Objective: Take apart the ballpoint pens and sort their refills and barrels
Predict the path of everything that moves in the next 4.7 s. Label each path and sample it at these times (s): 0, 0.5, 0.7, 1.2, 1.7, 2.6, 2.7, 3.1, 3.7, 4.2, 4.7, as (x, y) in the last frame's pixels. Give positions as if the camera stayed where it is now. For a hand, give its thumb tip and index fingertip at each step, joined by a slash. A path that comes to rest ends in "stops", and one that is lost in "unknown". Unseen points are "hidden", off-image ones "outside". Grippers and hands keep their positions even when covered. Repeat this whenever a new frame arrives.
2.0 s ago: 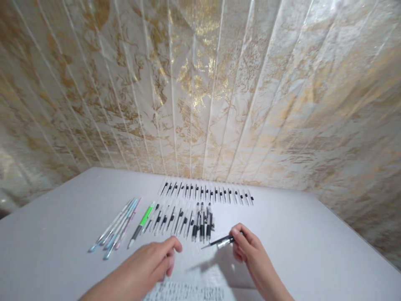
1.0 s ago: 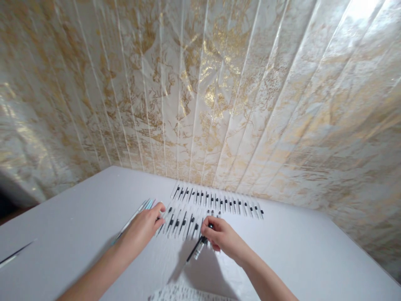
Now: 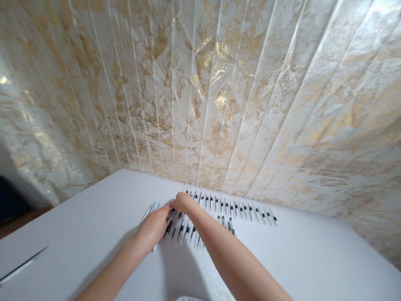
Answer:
green pen barrel: hidden hidden hidden (163, 216) (169, 211) (245, 276) (251, 275) (250, 275) (252, 272) (250, 274) (251, 279)
gray pen grip section: hidden hidden hidden hidden hidden (228, 278) (232, 277) (231, 274) (228, 269) (228, 280) (228, 299)
small black pen tip: hidden hidden hidden (240, 257) (238, 249) stops
left hand: (163, 220)/(170, 217) (173, 218)/(173, 219) (172, 219)/(172, 218) (158, 222)/(157, 223) (160, 217)/(156, 226) (217, 286)/(225, 278) (216, 285)/(222, 280) (215, 274)/(216, 283) (222, 274)/(219, 262) (228, 292)/(228, 272) (232, 272)/(234, 300)
right hand: (170, 208)/(172, 207) (201, 217)/(200, 217) (233, 244)/(234, 248) (276, 255)/(274, 258) (244, 259)/(239, 244) (247, 261)/(250, 276) (251, 259)/(254, 277) (253, 260)/(253, 276) (256, 273)/(248, 274) (256, 277)/(248, 281) (255, 273)/(246, 261)

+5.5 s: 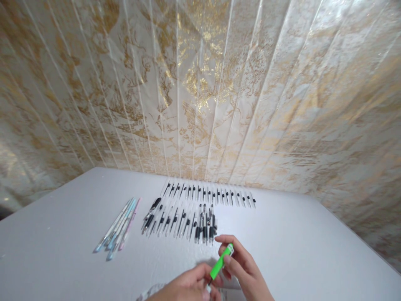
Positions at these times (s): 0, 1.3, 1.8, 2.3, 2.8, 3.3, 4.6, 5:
green pen barrel: (221, 263) (226, 265) (252, 249) (235, 240) (227, 212) (232, 214) (224, 228) (224, 228)
gray pen grip section: (209, 284) hidden hidden (222, 259) (219, 226) stops
thin dark refill: hidden (209, 285) (250, 280) (246, 279) (226, 233) (220, 235) stops
right hand: (225, 253)/(217, 242) (216, 265)/(212, 265) (236, 235)/(239, 254) (221, 242)/(223, 248) (223, 214)/(220, 216) (229, 215)/(224, 216) (230, 221)/(223, 218) (230, 251)/(225, 252)

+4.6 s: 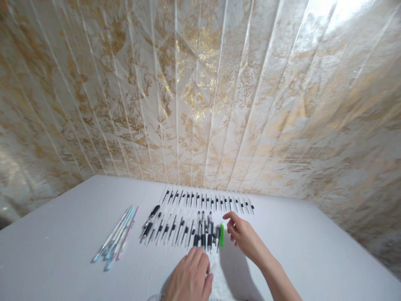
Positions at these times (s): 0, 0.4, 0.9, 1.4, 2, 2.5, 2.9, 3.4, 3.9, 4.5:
left hand: (202, 274)/(206, 277) (207, 276)/(212, 272) (202, 281)/(212, 275) (206, 285)/(214, 278) (206, 283)/(212, 277) (207, 287)/(214, 280) (205, 283)/(212, 280) (206, 288)/(213, 281) (202, 274)/(209, 268) (113, 231)/(106, 239)
right hand: (229, 228)/(222, 225) (228, 259)/(224, 260) (228, 226)/(224, 221) (229, 252)/(220, 226) (227, 240)/(219, 222) unknown

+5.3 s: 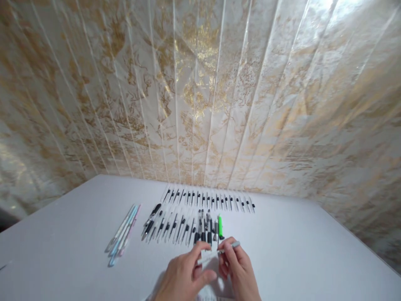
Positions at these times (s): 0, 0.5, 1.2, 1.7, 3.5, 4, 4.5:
white patterned pen barrel: (218, 253) (219, 252) (221, 252) (224, 250) (235, 244) (227, 234) (225, 233)
left hand: (210, 269)/(208, 256) (199, 258)/(197, 265) (200, 254)/(197, 271) (204, 258)/(201, 277) unknown
right hand: (227, 240)/(221, 250) (233, 233)/(238, 259) (232, 248)/(234, 256) (236, 237)/(235, 241) (229, 219)/(233, 229) (226, 210)/(229, 224) (211, 282)/(204, 271)

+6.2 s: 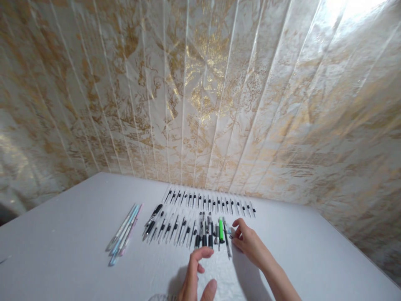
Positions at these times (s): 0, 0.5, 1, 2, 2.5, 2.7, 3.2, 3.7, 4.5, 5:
white patterned pen barrel: (121, 227) (121, 227) (121, 227) (125, 209) (223, 260) (226, 255) (223, 255) (226, 264) (236, 251) (250, 268)
black ink refill: hidden hidden hidden hidden hidden hidden hidden hidden (209, 261) (223, 250)
right hand: (238, 240)/(234, 230) (239, 237)/(234, 227) (237, 238)/(232, 228) (244, 233)/(240, 229) (229, 245)/(222, 260) (232, 243)/(226, 255) (238, 242)/(228, 257) (237, 254)/(245, 274) (246, 249)/(244, 249) (252, 237)/(246, 238)

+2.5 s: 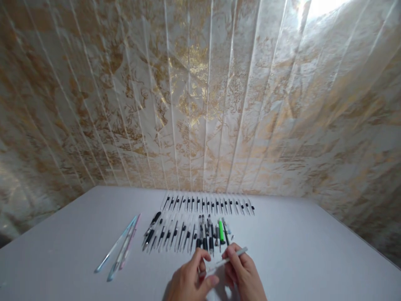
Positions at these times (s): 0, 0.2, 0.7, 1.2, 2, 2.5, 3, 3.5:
white patterned pen barrel: (224, 262) (227, 256) (223, 256) (227, 265) (234, 251) (249, 266) (242, 275) (228, 280)
black ink refill: hidden hidden hidden hidden (209, 263) (222, 251) (239, 283) (226, 293)
left hand: (212, 272)/(210, 269) (205, 264)/(204, 272) (201, 258)/(198, 281) (203, 262)/(199, 282) (205, 259)/(207, 284) (209, 265)/(208, 277) (212, 266)/(210, 291) (225, 291)/outside
right hand: (228, 246)/(223, 261) (231, 243)/(227, 256) (235, 241)/(228, 258) (236, 253)/(245, 272) (242, 246)/(242, 248) (247, 234)/(243, 237) (235, 243)/(240, 254) (223, 259)/(227, 270)

